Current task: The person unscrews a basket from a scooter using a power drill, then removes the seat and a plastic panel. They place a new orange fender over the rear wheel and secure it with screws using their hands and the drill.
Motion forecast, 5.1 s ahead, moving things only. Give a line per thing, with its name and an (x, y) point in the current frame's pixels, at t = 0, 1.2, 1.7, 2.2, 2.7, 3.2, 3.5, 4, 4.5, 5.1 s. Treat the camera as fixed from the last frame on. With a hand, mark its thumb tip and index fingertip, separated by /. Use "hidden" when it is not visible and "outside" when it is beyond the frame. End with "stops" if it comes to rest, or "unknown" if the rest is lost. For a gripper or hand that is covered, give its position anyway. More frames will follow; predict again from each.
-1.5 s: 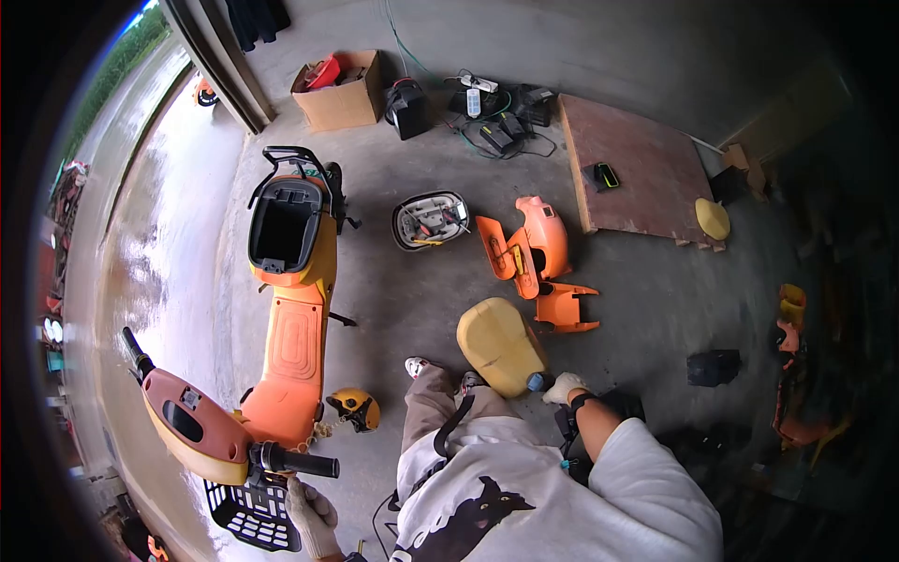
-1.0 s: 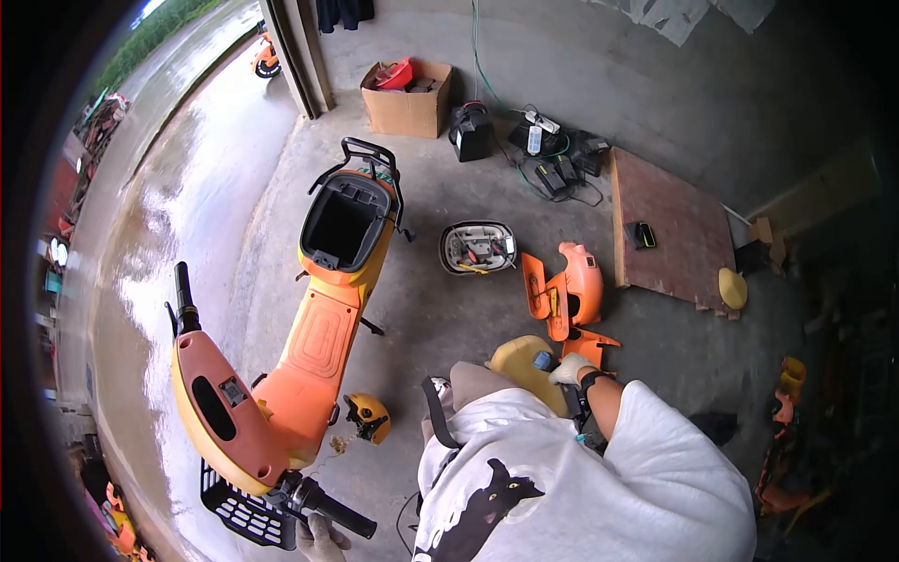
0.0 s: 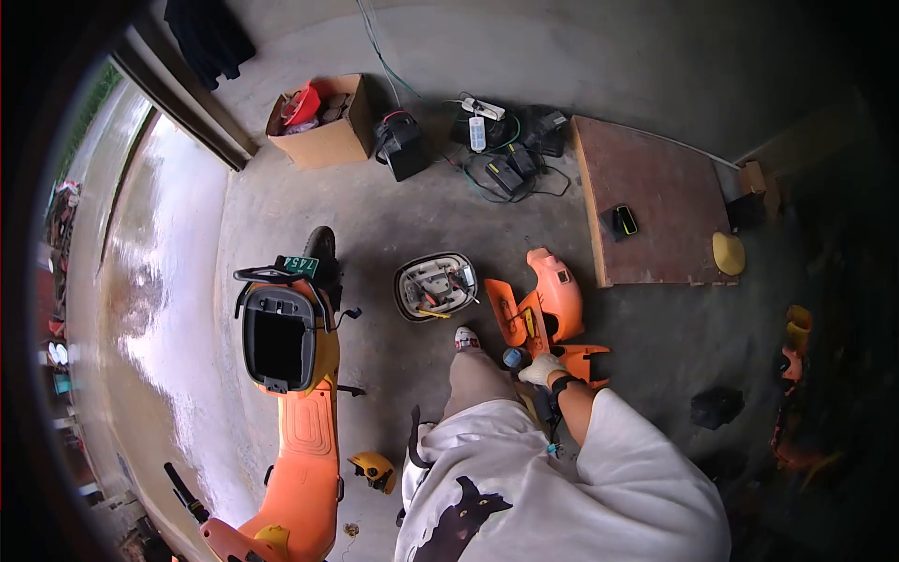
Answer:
blue and black cordless drill: (517, 361) (549, 405) (554, 396) (481, 301) (397, 285) (450, 296) (446, 295) (445, 294) (442, 295) (426, 301)
small black wrench: hidden hidden hidden hidden hidden (515, 309) (517, 314) (505, 303) (492, 290) (464, 287)
left hand: (378, 520)/(386, 523) (282, 297)/(266, 274) (321, 278)/(314, 305) (444, 305)/(450, 302) (411, 299)/(412, 297) (461, 305)/(462, 309) (459, 300)/(458, 307) (451, 296)/(455, 301) (451, 295)/(456, 298) (439, 297)/(444, 300)
right hand: (522, 376)/(536, 371) (537, 404)/(533, 411) (542, 399)/(540, 406) (478, 317)/(491, 316) (445, 317)/(448, 314) (506, 322)/(510, 331) (506, 319)/(508, 327) (507, 315)/(511, 323) (488, 296)/(492, 303) (501, 329)/(502, 333)

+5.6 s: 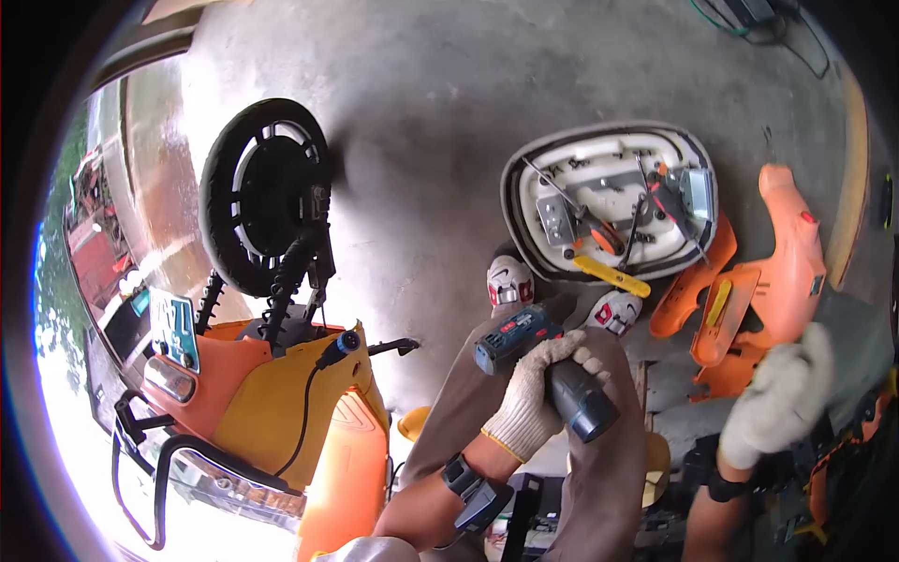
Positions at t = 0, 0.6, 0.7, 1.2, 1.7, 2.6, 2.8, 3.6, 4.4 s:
blue and black cordless drill: (528, 341) (547, 344) (538, 345) (550, 343) (580, 347) (610, 354) (568, 483) (320, 535) hidden
large curved orange fender: (791, 256) (791, 256) (791, 256) (791, 256) (791, 256) (832, 287) (836, 322) hidden hidden
left hand: (571, 341)/(584, 335) (583, 349)/(595, 345) (581, 349)/(594, 343) (585, 346)/(597, 341) (605, 352)/(618, 346) (631, 374)/(640, 365) (593, 519)/(604, 490) (337, 560)/(331, 531) outside
right hand: (803, 370)/(811, 328) (795, 464)/(824, 399) (787, 458)/(815, 393) (714, 330)/(720, 304) (721, 328)/(730, 337) (851, 355)/(849, 327) (857, 435)/(858, 380) unknown

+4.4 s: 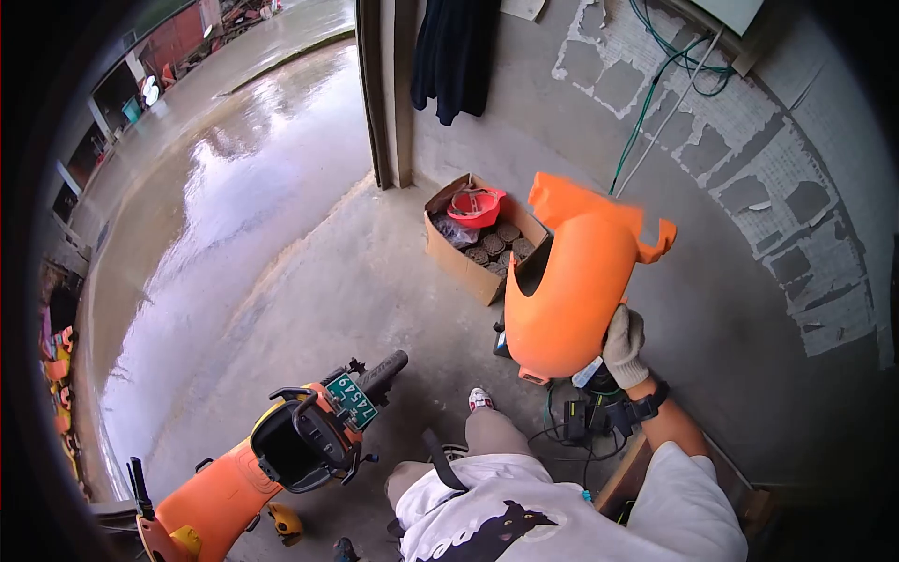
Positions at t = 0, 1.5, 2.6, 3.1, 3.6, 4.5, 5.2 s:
blue and black cordless drill: hidden (383, 351) (432, 388) (426, 414) (406, 410) stops
large curved orange fender: (573, 288) (435, 341) (387, 381) (387, 386) (381, 386) (364, 362) (362, 390)
left hand: (361, 553)/(355, 554) (399, 349)/(396, 345) (411, 398)/(416, 387) (418, 411)/(423, 402) (403, 399)/(406, 395) stops
right hand: (610, 305)/(599, 319) (438, 281)/(432, 273) (361, 364)/(374, 362) (349, 374)/(367, 374) (352, 366)/(362, 368) (350, 380)/(337, 384) (354, 404)/(352, 412)

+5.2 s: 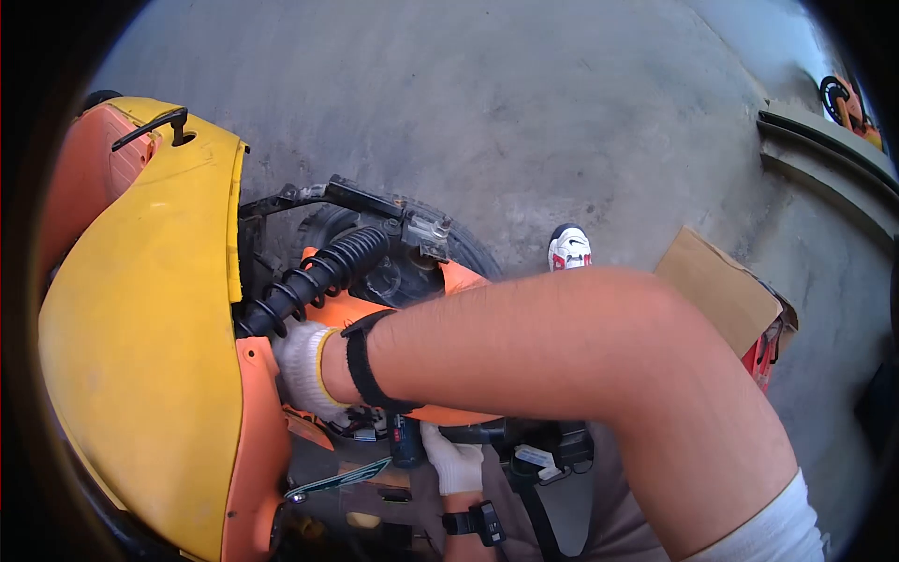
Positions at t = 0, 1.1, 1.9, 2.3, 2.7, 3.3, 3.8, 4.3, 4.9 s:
blue and black cordless drill: (409, 440) (427, 449) (420, 439) (416, 434) (393, 439) (402, 436) (388, 419) (363, 491) (383, 558)
large curved orange fender: (379, 309) (384, 364) (376, 373) (396, 366) (407, 365) (397, 356) (399, 338) (427, 331) (427, 331)
left hand: (424, 409)/(437, 399) (379, 401)/(394, 387) (360, 386)/(376, 374) (387, 397)/(403, 385) (367, 414)/(380, 398) (366, 409)/(378, 389) (375, 397)/(384, 380) (379, 488)/(383, 481) outside
right hand: (329, 400)/(309, 390) (477, 414)/(461, 319) (392, 407)/(371, 346) (409, 395)/(403, 350) (474, 340)/(483, 305) (463, 317)/(458, 302) (461, 291)/(460, 289) (591, 334)/(590, 320) outside

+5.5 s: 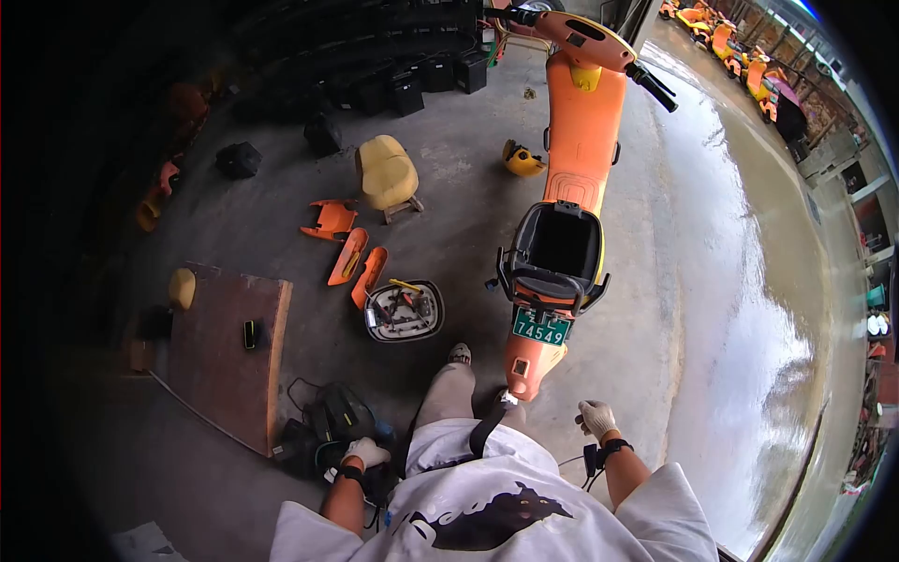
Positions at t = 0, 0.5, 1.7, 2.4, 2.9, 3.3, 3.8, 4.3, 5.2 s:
blue and black cordless drill: (379, 437) (320, 448) (336, 377) (338, 370) (335, 372) (334, 371) (331, 370) (333, 369) (343, 353)
left hand: (386, 456)/(373, 451) (344, 464)/(343, 467) (337, 379)/(348, 386) (338, 371)/(350, 378) (335, 374)/(347, 382) (334, 374)/(346, 380) (331, 372)/(343, 379) (333, 372)/(345, 378) (338, 359)/(349, 364)
right hand: (581, 405)/(578, 407) (533, 415)/(535, 427) (399, 327)/(408, 329) (401, 331)/(399, 333) (391, 321)/(398, 323) (391, 321)/(399, 326) (389, 325)/(394, 330) (393, 329)/(396, 332) (377, 340)/(381, 350)

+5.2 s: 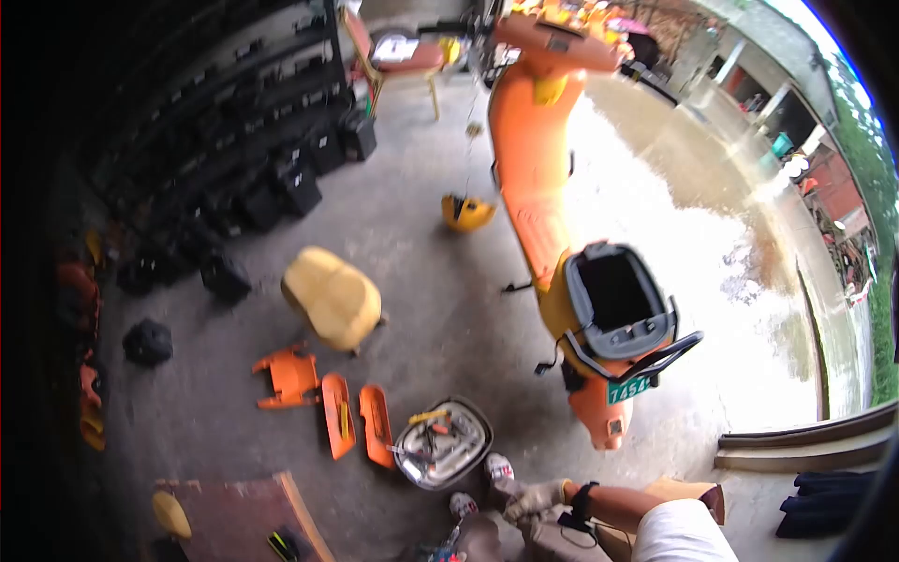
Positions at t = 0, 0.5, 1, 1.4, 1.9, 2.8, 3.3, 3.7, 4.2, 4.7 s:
blue and black cordless drill: (452, 545) (467, 541) (622, 550) (736, 485) (764, 428) (784, 417) (773, 368) (746, 328) (664, 308) (626, 315)
left hand: (456, 557)/(466, 551) outside/(493, 548) outside/(608, 558) (708, 501)/(709, 500) (755, 423)/(750, 441) (589, 415)/(581, 422) (726, 482)/(724, 480) (710, 465)/(713, 463) (647, 431)/(649, 430) (624, 431)/(633, 415)
right hand: (506, 519)/(515, 524) outside outside (741, 554)/(749, 505) (763, 464)/(759, 441) (775, 414)/(773, 419) (770, 377)/(768, 380) (753, 335)/(751, 336) (675, 315)/(669, 299) (635, 319)/(630, 305)

